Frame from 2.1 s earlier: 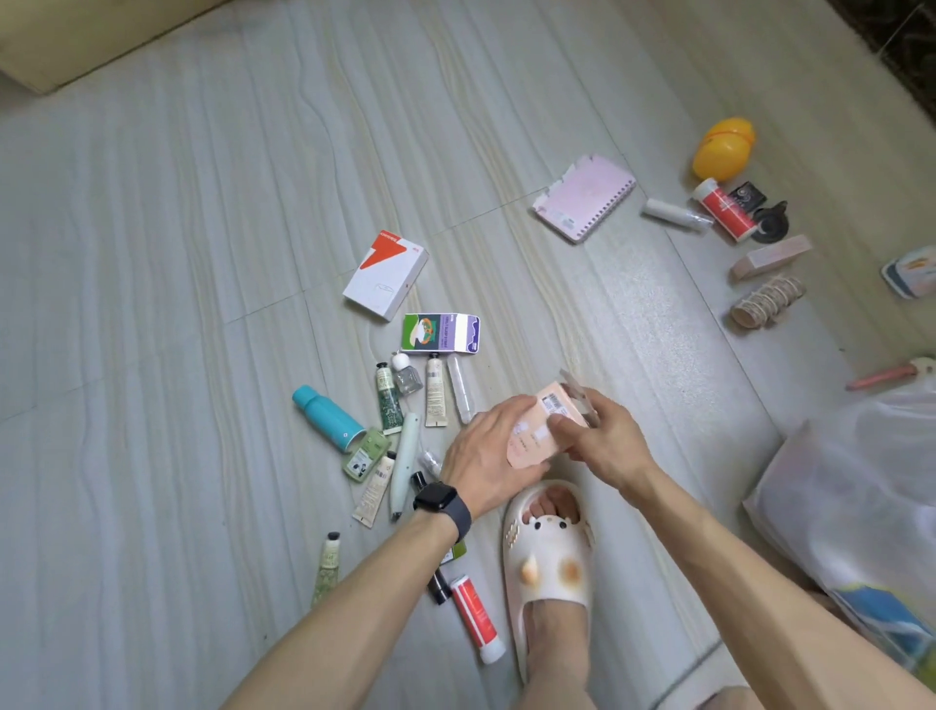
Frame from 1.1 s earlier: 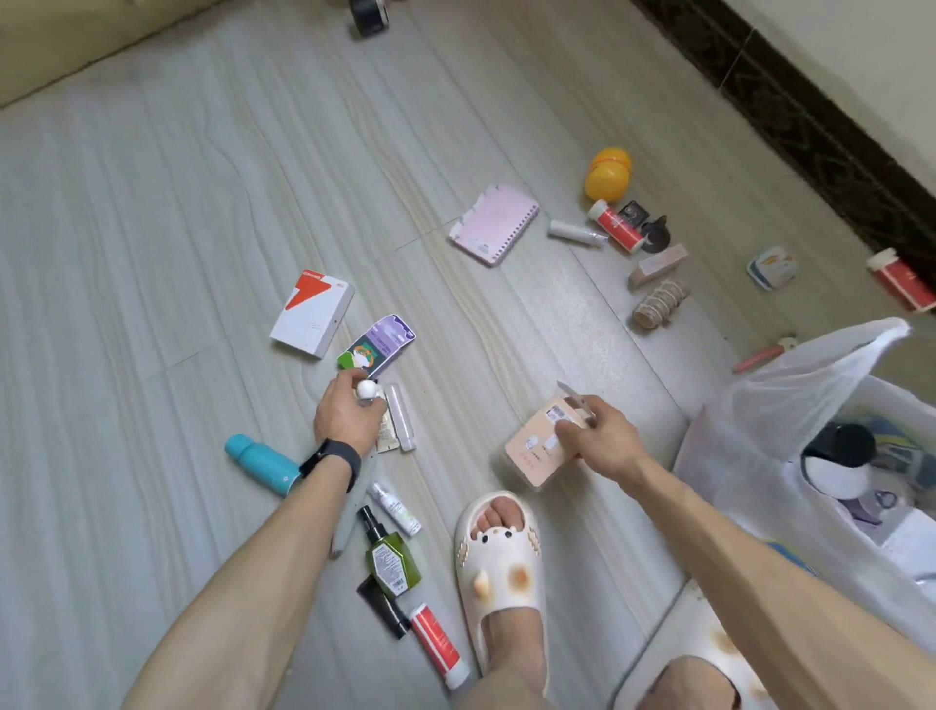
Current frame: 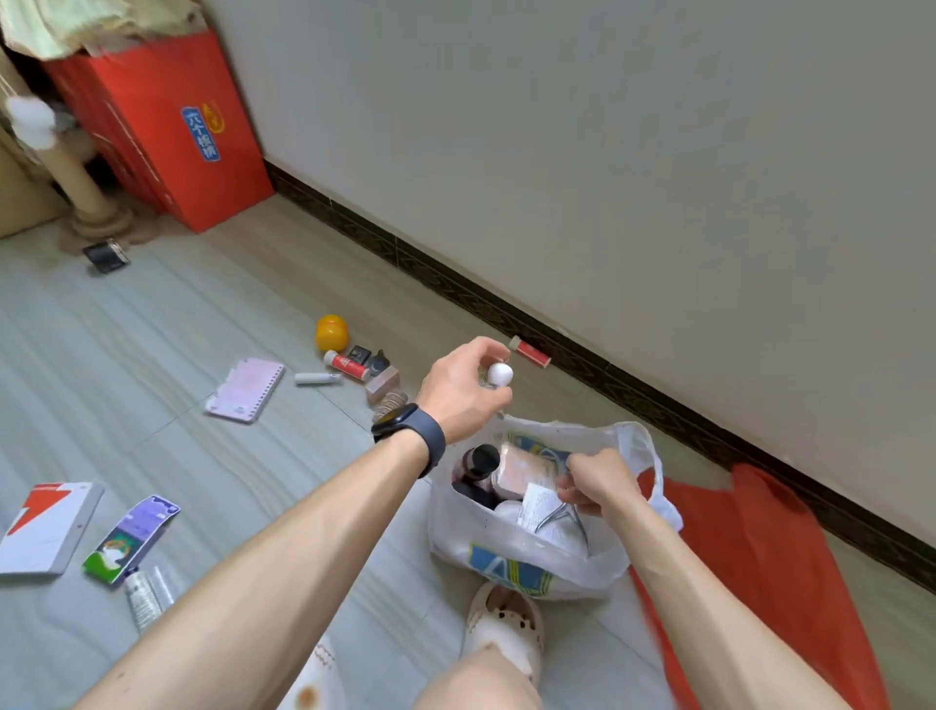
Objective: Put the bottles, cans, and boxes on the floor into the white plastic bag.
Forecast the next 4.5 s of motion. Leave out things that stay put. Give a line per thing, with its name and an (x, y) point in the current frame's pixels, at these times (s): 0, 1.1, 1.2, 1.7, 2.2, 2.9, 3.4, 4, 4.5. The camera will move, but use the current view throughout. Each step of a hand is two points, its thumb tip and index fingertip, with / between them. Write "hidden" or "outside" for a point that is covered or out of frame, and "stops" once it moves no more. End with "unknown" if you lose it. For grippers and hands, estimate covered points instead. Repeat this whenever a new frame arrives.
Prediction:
small clear bottle with white cap: (499, 376) (496, 485) (497, 488) (505, 504) stops
dark green hand cream tube: hidden (485, 394) (490, 387) (505, 415) (526, 454) hidden hidden hidden hidden
green spray bottle with black cap: outside outside outside outside outside outside outside outside (187, 642)
left hand: (505, 385)/(508, 353) (495, 408)/(490, 376) (495, 406)/(491, 382) (517, 431)/(516, 410) (437, 429)/(455, 402) (462, 420)/(492, 406) (120, 546)/(132, 503) outside (220, 645)/(207, 608)
right hand: (574, 469)/(562, 480) (494, 487)/(503, 491) (497, 497)/(502, 493) (528, 416)/(524, 410) (545, 444)/(548, 441) (552, 460)/(530, 442) (324, 448)/(302, 425) (312, 577)/(299, 551) (189, 586)/(207, 588)

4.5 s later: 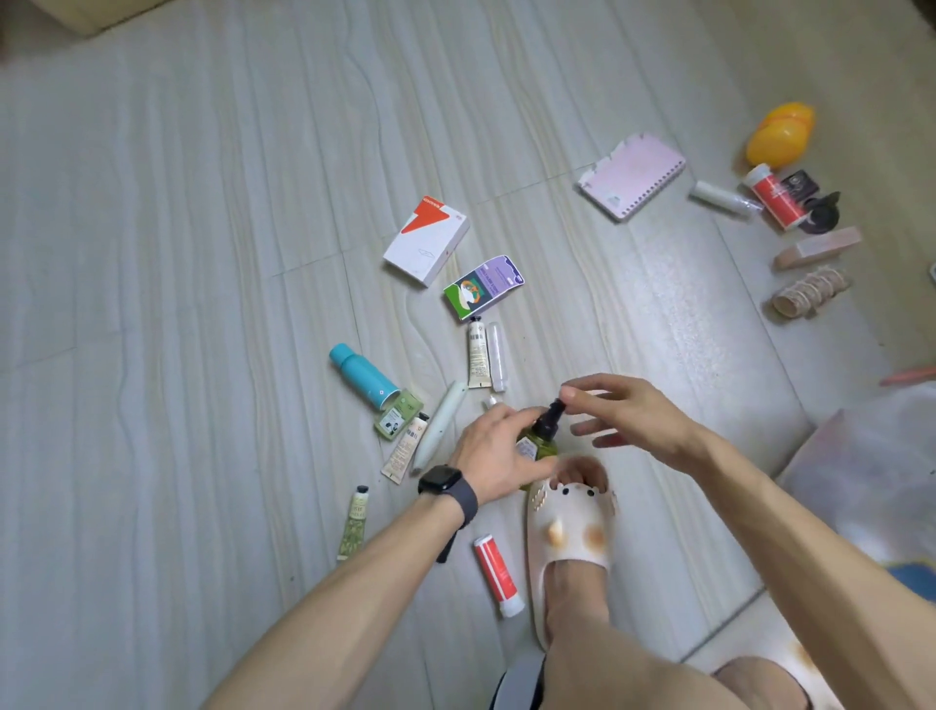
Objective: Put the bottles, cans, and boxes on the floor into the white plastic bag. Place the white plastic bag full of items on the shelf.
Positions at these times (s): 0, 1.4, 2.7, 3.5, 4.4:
green spray bottle with black cap: (538, 436) outside outside outside (818, 277)
small light green container: (396, 414) (568, 311) outside hidden (734, 337)
white plastic bag: (870, 490) (870, 490) (863, 514) (926, 496) (632, 415)
left hand: (562, 458)/(547, 408) (587, 331)/(550, 314) outside outside (707, 278)/(732, 295)
right hand: (563, 393)/(563, 396) outside outside outside outside/(906, 286)

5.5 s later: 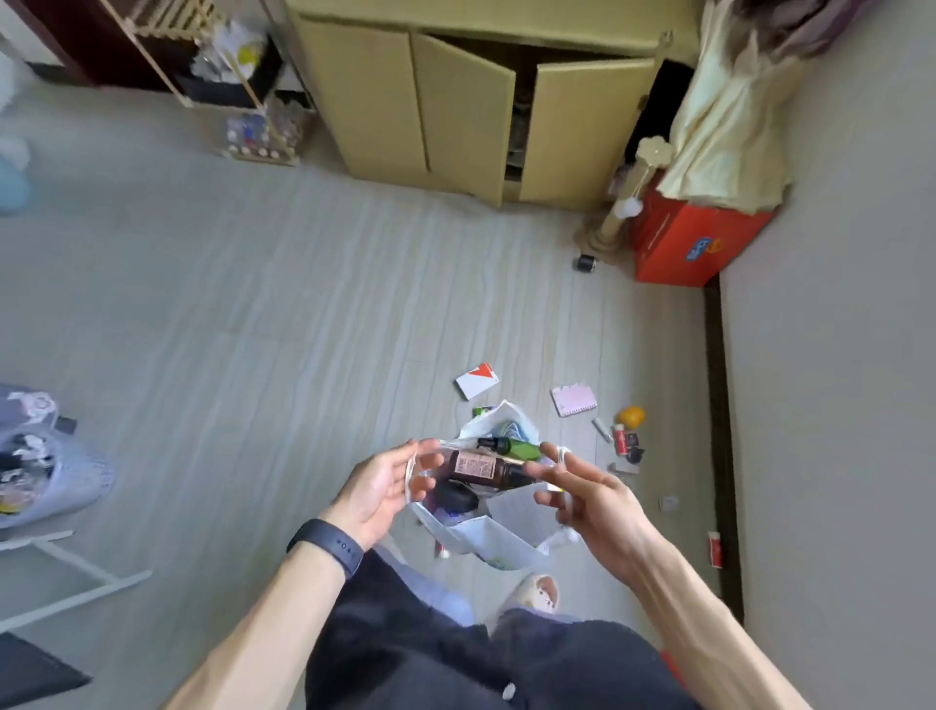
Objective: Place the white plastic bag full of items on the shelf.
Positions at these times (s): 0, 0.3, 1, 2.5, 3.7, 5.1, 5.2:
green spray bottle with black cap: (515, 449) (335, 388) outside outside outside hidden hidden
white plastic bag: (490, 495) (285, 422) outside outside outside outside outside
left hand: (422, 445)/(443, 447) (239, 378)/(268, 390) outside outside outside outside outside
right hand: (553, 468)/(540, 449) (367, 376)/(366, 365) outside/(9, 117) outside outside outside outside

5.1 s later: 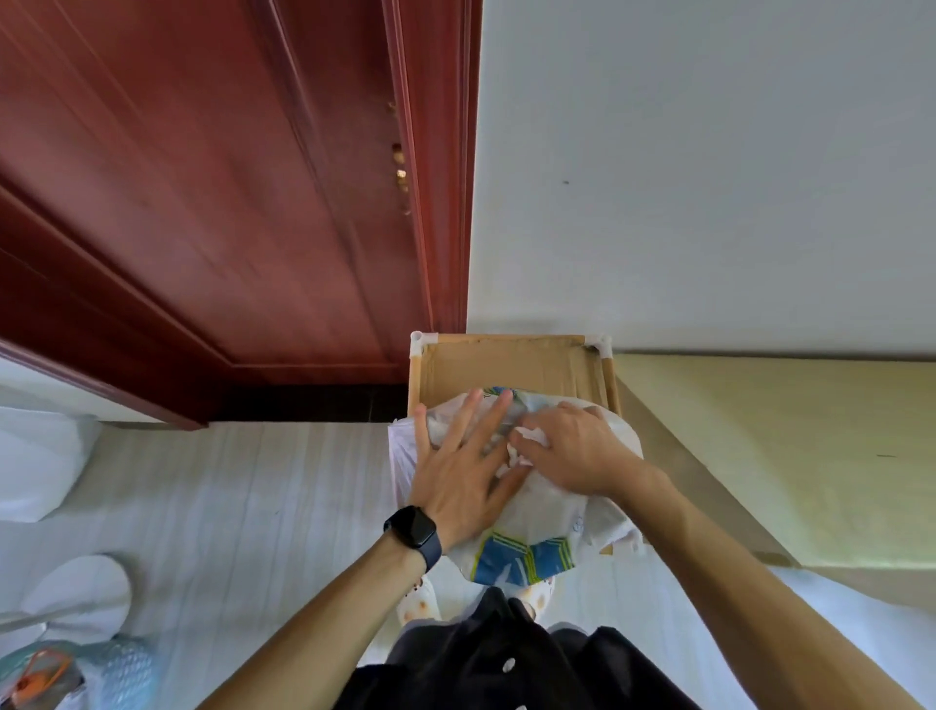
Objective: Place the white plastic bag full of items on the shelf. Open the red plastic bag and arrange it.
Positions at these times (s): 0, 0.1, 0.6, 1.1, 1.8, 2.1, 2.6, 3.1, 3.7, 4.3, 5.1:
white plastic bag: (519, 490) (522, 484) (508, 489) (506, 492) (502, 493) (530, 558) outside hidden hidden hidden hidden
left hand: (521, 464)/(516, 418) (524, 449)/(521, 415) (538, 480)/(528, 449) (555, 510)/(534, 422) (533, 475)/(521, 459) (556, 518)/(540, 406) outside unknown
right hand: (517, 427)/(523, 444) (519, 425)/(523, 424) (575, 428)/(576, 391) (548, 453)/(541, 439) (571, 476)/(581, 440) (591, 509)/(607, 457) outside unknown

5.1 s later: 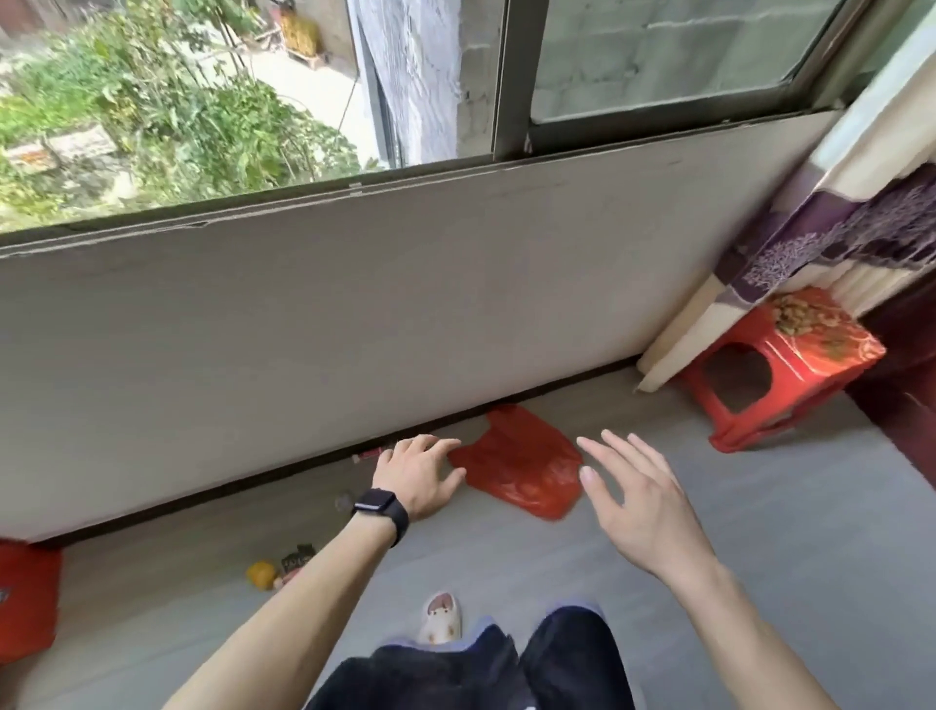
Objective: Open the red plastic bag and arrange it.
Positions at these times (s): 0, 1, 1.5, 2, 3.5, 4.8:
red plastic bag: (522, 460) (522, 460) (518, 477) (479, 532) (472, 506) (502, 518)
left hand: (464, 470)/(459, 441) (488, 493)/(472, 484) (457, 456)/(451, 458) (429, 532)/(419, 526) (463, 530)/(453, 505) (480, 552)/(461, 519)
right hand: (589, 471)/(581, 438) (512, 467)/(505, 452) (489, 432)/(494, 432) (495, 458)/(478, 452) (505, 510)/(482, 496) (529, 503)/(513, 471)

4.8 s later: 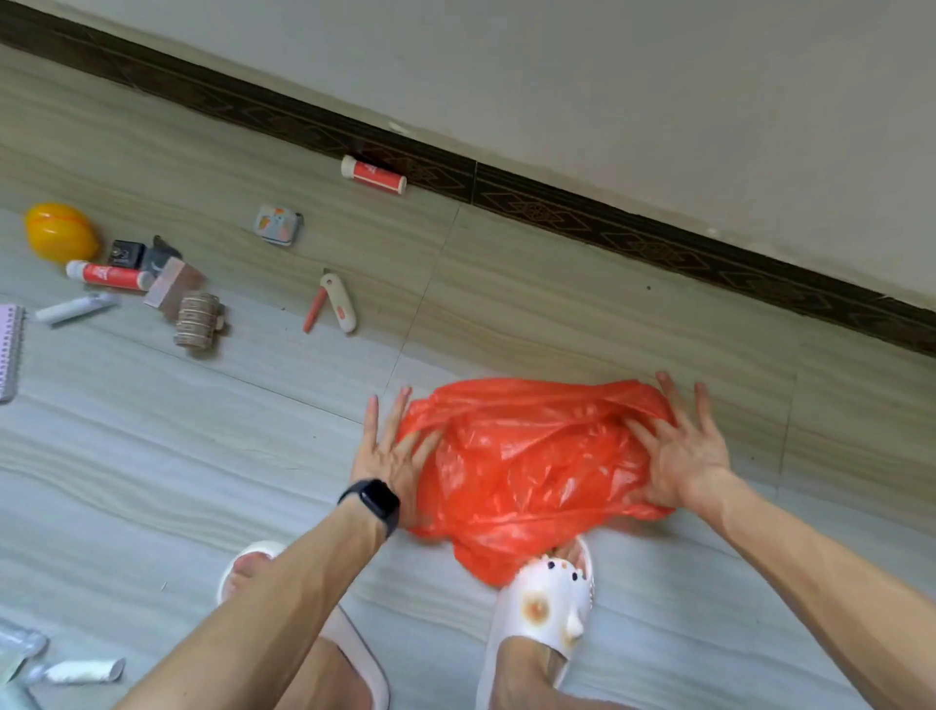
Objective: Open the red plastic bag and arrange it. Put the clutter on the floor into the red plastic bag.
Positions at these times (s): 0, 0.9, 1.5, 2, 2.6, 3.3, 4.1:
red plastic bag: (529, 466) (518, 406) (521, 430) (531, 403) (521, 378) stops
beige coiled bundle: (199, 322) (199, 322) (199, 322) (199, 322) (199, 322) (199, 322) (202, 418)
white utility knife with pink strap: (339, 302) (339, 302) (339, 302) (339, 302) (339, 302) (339, 302) (301, 432)
left hand: (441, 502)/(450, 413) (454, 379)/(479, 343) (467, 445)/(474, 351) (467, 421)/(470, 364) outside (170, 426)/(148, 357) (211, 426)/(205, 395)
right hand: (612, 492)/(623, 404) (572, 479)/(570, 444) (554, 480)/(568, 384) (582, 437)/(601, 386) (219, 473)/(147, 348) (309, 396)/(295, 345) (292, 438)/(292, 415)

